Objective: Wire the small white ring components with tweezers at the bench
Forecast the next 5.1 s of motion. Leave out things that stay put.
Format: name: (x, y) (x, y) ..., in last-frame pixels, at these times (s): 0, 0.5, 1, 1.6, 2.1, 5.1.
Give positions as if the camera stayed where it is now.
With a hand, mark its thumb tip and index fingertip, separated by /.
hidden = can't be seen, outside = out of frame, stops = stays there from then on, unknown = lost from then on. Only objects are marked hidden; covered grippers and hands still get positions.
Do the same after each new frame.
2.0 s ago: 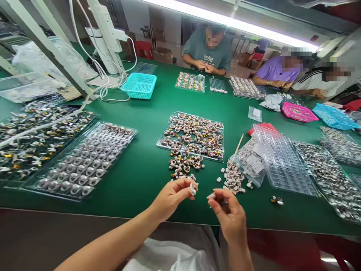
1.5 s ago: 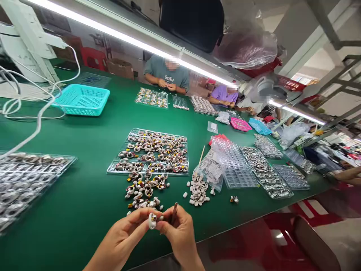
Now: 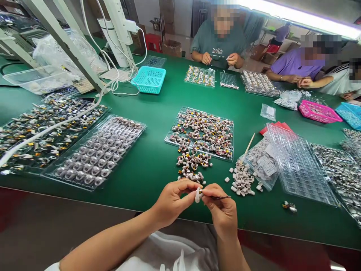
metal tweezers: (219, 198) (221, 197) (217, 192) (214, 198) (210, 200) (208, 199)
small white ring component: (199, 196) (199, 196) (200, 197) (200, 202) (195, 204) hidden
left hand: (200, 192)/(203, 191) (200, 194)/(205, 190) (196, 194)/(207, 189) (197, 201)/(207, 194) (198, 201)/(199, 199) (107, 117)/(110, 120)
right hand: (205, 198)/(204, 194) (204, 197)/(204, 193) (204, 196)/(201, 192) (202, 202)/(198, 198) (198, 204)/(197, 200) (204, 200)/(202, 195)

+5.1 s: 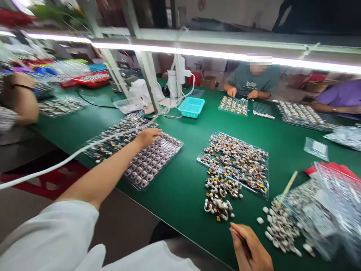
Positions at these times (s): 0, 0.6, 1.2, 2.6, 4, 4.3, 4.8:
metal tweezers: (238, 234) (233, 207) (253, 228) (242, 240) (240, 239) (240, 240) (239, 245)
small white ring component: hidden (226, 210) (234, 223) (225, 229) stops
left hand: (160, 133)/(161, 135) (222, 217)/(227, 213) (231, 236)/(234, 216) (223, 227)/(226, 218) (227, 230)/(228, 222) (227, 231)/(227, 227) (226, 231)/(227, 226)
right hand: (234, 233)/(232, 226) (233, 206)/(230, 208) (242, 227)/(238, 225) (231, 236)/(227, 229) (228, 233)/(227, 229) (227, 234)/(224, 226) (227, 237)/(226, 229)

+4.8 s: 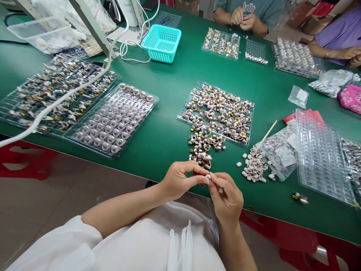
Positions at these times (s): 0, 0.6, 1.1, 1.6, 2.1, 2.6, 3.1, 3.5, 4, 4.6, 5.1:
metal tweezers: (220, 189) (218, 194) (224, 189) (223, 196) (226, 185) (220, 180) (221, 178) (232, 181) (224, 185) stops
small white ring component: (208, 178) (203, 185) (209, 183) (213, 185) (213, 180) (212, 173) (209, 178) (211, 175) (209, 178) stops
left hand: (209, 180)/(210, 176) (205, 193)/(206, 180) (211, 185)/(209, 180) (213, 184)/(208, 179) (220, 184)/(218, 180) (218, 177)/(215, 168) (210, 178)/(216, 175) (216, 176)/(216, 171) (215, 180)/(214, 177) (213, 180)/(214, 173) (209, 178)/(215, 174)
right hand: (210, 184)/(209, 179) (205, 190)/(202, 187) (213, 185)/(209, 180) (221, 186)/(215, 180) (223, 181)/(218, 174) (217, 179)/(214, 173) (219, 180)/(214, 176) (215, 178)/(215, 176) (214, 183)/(213, 180) stops

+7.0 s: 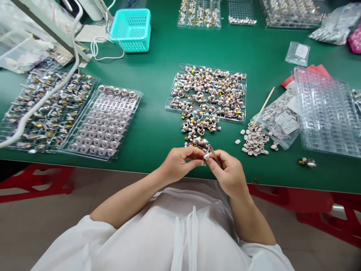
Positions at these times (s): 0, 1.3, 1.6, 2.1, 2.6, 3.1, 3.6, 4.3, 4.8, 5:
metal tweezers: (215, 157) (209, 176) (207, 174) (203, 179) (228, 164) (248, 168) (239, 174) (249, 175) (231, 174) (227, 175)
small white ring component: (206, 157) (204, 159) (202, 158) (203, 161) (202, 159) (199, 159) (202, 160) (201, 160) (204, 159) (204, 160)
right hand: (208, 158)/(206, 161) (211, 169)/(204, 164) (209, 168)/(202, 163) (210, 171)/(200, 165) (225, 166)/(218, 158) (237, 165)/(230, 161) (228, 173)/(226, 167) (238, 170)/(229, 168) (218, 165)/(214, 160) (212, 163)/(210, 161)

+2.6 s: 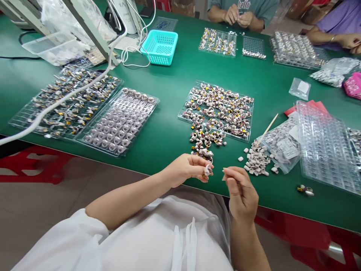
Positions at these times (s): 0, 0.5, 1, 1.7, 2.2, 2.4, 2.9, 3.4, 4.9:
metal tweezers: (232, 178) (250, 186) (243, 190) (252, 193) (235, 189) (232, 189) (226, 183) (236, 180) (231, 175)
left hand: (212, 172)/(212, 169) (213, 169)/(210, 167) (210, 171)/(211, 168) (211, 171)/(210, 171) (214, 171)/(213, 167) (213, 171)/(214, 167) (212, 173)/(215, 168) (213, 169)/(213, 166) (212, 175)/(219, 172)
right hand: (229, 180)/(224, 172) (240, 181)/(233, 176) (232, 187)/(231, 181) (242, 186)/(234, 183) (223, 178)/(220, 173) (217, 175)/(217, 173) (217, 174)/(217, 177) (221, 174)/(220, 171) (213, 174)/(217, 175)

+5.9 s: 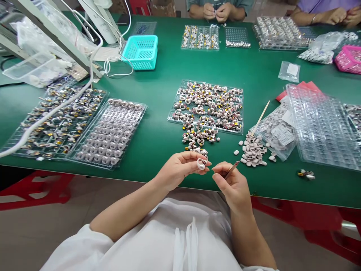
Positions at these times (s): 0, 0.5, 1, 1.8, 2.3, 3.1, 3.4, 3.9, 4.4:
metal tweezers: (230, 171) (223, 167) (224, 169) (224, 175) (224, 173) (221, 175) (224, 172) (225, 173) (225, 175)
small white ring component: (201, 164) (204, 166) (206, 168) (207, 174) (207, 174) (207, 177) (209, 174) (208, 175) (209, 178)
left hand: (205, 164)/(206, 160) (206, 165)/(206, 161) (207, 166)/(208, 162) (204, 171)/(209, 169) (204, 172)/(208, 170) (205, 177)/(208, 175) (208, 177)/(210, 170) (210, 177)/(211, 172) (211, 178)/(209, 173)
right hand: (215, 174)/(214, 170) (209, 171)/(206, 171) (209, 171)/(207, 173) (210, 175)/(210, 175) (210, 175)/(210, 176) (210, 178)/(207, 174) (209, 175)/(210, 170) stops

